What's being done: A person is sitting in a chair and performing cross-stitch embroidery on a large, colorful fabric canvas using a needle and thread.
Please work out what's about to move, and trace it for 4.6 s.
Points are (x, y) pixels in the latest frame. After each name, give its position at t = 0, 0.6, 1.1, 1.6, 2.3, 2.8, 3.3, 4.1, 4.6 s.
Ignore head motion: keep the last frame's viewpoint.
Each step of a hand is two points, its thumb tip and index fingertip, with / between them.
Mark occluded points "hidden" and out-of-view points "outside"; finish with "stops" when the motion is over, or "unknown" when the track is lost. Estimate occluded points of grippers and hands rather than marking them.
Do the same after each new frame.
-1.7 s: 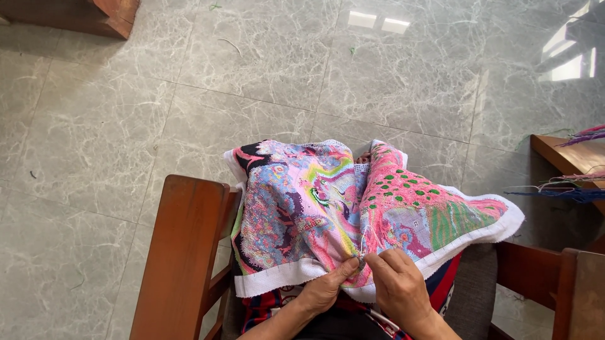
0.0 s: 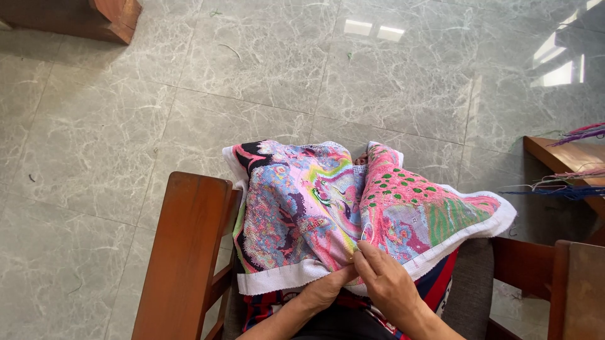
needle with white thread: (359, 245) (356, 284) (370, 273) (361, 260) (361, 259) (359, 258) (363, 258) (378, 249) (362, 257)
left hand: (352, 260)/(355, 247) (363, 268)/(370, 263) (359, 270)/(366, 269) (356, 271)/(366, 266) (356, 264)/(367, 263) (353, 257)/(366, 248) (358, 262)/(366, 259) (360, 268)/(369, 261) (353, 258)/(357, 263)
right hand: (366, 264)/(356, 251) (357, 305)/(351, 306) (376, 283)/(372, 285) (367, 266)/(365, 259) (366, 261)/(364, 259) (364, 261)/(362, 257) (369, 260)/(367, 257) (405, 245)/(402, 245) (372, 262)/(368, 256)

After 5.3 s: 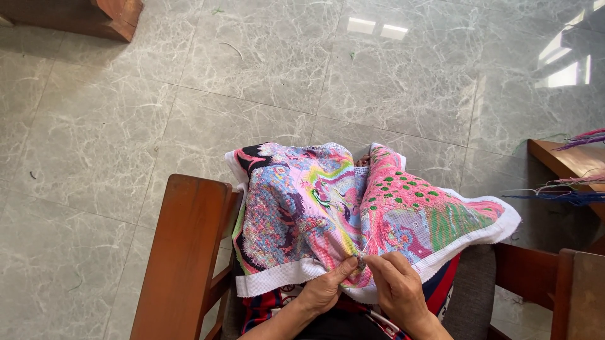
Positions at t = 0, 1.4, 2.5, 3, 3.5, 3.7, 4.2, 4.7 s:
needle with white thread: (362, 258) (363, 257) (349, 317) (361, 264) stops
left hand: (355, 260)/(361, 252) (356, 261)/(364, 264) (360, 269)/(370, 262) (359, 269)/(371, 266) (361, 269)/(369, 265) (358, 266)/(370, 262) (357, 257)/(362, 258) (354, 260)/(358, 263)
right hand: (371, 265)/(367, 256) (369, 262)/(369, 261) outside (369, 271)/(367, 261) stops

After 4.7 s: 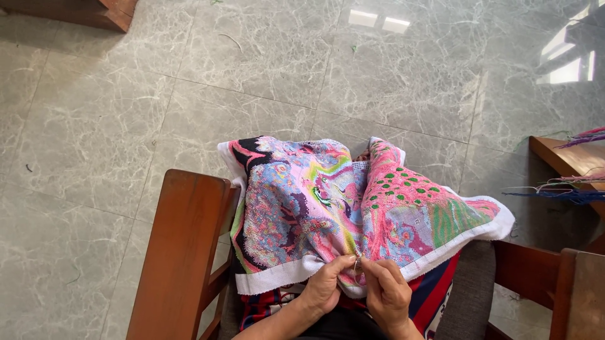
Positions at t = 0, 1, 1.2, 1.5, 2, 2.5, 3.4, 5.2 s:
needle with white thread: (358, 260) (359, 259) (378, 224) (382, 225) (359, 251) (358, 252) (355, 255) (344, 306)
left hand: (354, 257)/(358, 260) (363, 270)/(368, 255) (361, 272)/(369, 260) (356, 268)/(364, 261) (351, 256)/(359, 247) (351, 257)/(359, 251) (349, 261)/(357, 270) (359, 272)/(369, 267)
right hand: (365, 268)/(364, 260) (363, 251)/(360, 250) (394, 206)/(392, 213) (396, 220)/(391, 221) (370, 262)/(365, 254) (370, 262)/(365, 253) (365, 262)/(360, 257) (352, 327)/(349, 325)

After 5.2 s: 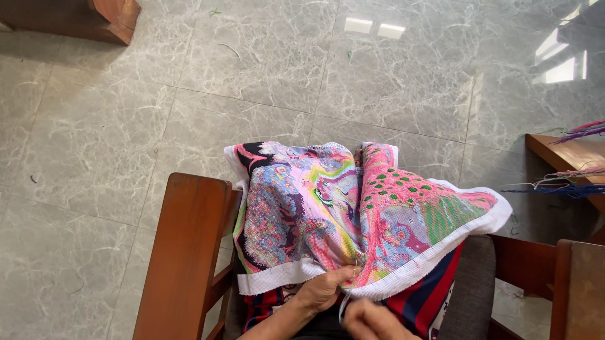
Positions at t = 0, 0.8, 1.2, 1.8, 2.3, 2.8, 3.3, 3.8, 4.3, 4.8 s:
needle with white thread: (344, 306) (361, 262) (362, 261) (357, 261) (356, 262) (353, 259) (388, 211) (361, 254) (360, 255) (355, 259)
left hand: (359, 272)/(369, 267) (358, 270)/(368, 264) (359, 268)/(368, 261) (351, 258)/(356, 258) (351, 260)/(357, 261) (359, 268)/(365, 261) (358, 273)/(366, 269) (353, 259)/(363, 255) (353, 260)/(354, 268) (350, 263)/(355, 274)
right hand: (353, 326)/(350, 324) (367, 270)/(365, 262) (366, 266)/(365, 264) (363, 267)/(362, 262) (360, 266)/(360, 261) (358, 258)/(356, 257) (412, 206)/(406, 210) (373, 264)/(366, 255) (373, 264)/(365, 256) (368, 263)/(360, 260)

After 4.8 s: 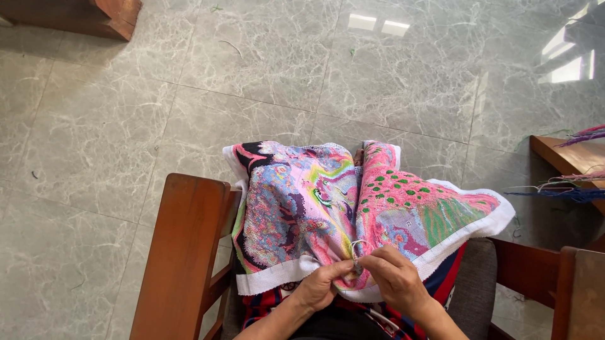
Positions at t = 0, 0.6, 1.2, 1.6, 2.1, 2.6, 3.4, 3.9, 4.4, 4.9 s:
needle with white thread: (356, 260) (358, 251) (360, 306) (371, 270) (365, 265) (365, 264) (377, 262) stops
left hand: (351, 263)/(356, 275) (360, 269)/(367, 263) (357, 272)/(366, 267) (357, 272)/(362, 273) (358, 274)/(366, 271) (359, 274)/(367, 270) (368, 267)/(372, 267) (373, 257)/(371, 255) (372, 258)/(369, 256) (372, 261)/(367, 259)
right hand: (369, 264)/(362, 260) (361, 270)/(354, 264) (344, 339)/(347, 339) (381, 283)/(378, 275) (371, 275)/(371, 266) (372, 274)/(369, 262) (383, 271)/(381, 264) (386, 273)/(386, 267) (382, 273)/(383, 268) (380, 272)/(380, 268)

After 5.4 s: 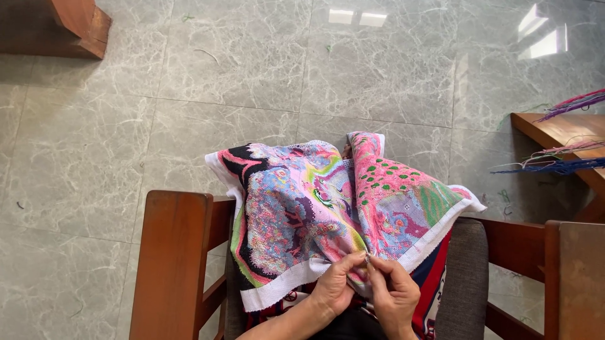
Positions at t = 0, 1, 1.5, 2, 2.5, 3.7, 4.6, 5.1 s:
needle with white thread: (368, 258) (365, 252) (334, 264) (365, 206) (342, 255) (340, 257) (341, 256) (342, 252)
left hand: (363, 253)/(362, 255) (359, 252)/(365, 251) (342, 283)/(348, 271) (339, 281)/(348, 274) (335, 261)/(346, 253) (337, 262)/(345, 255) (338, 261)/(350, 258) (349, 273)/(358, 265)
right hand: (369, 266)/(370, 260) (362, 261)/(369, 248) (333, 262)/(336, 264) (377, 175)/(376, 185) (351, 262)/(346, 256) (355, 262)/(343, 258) (346, 262)/(343, 256) (345, 273)/(338, 265)

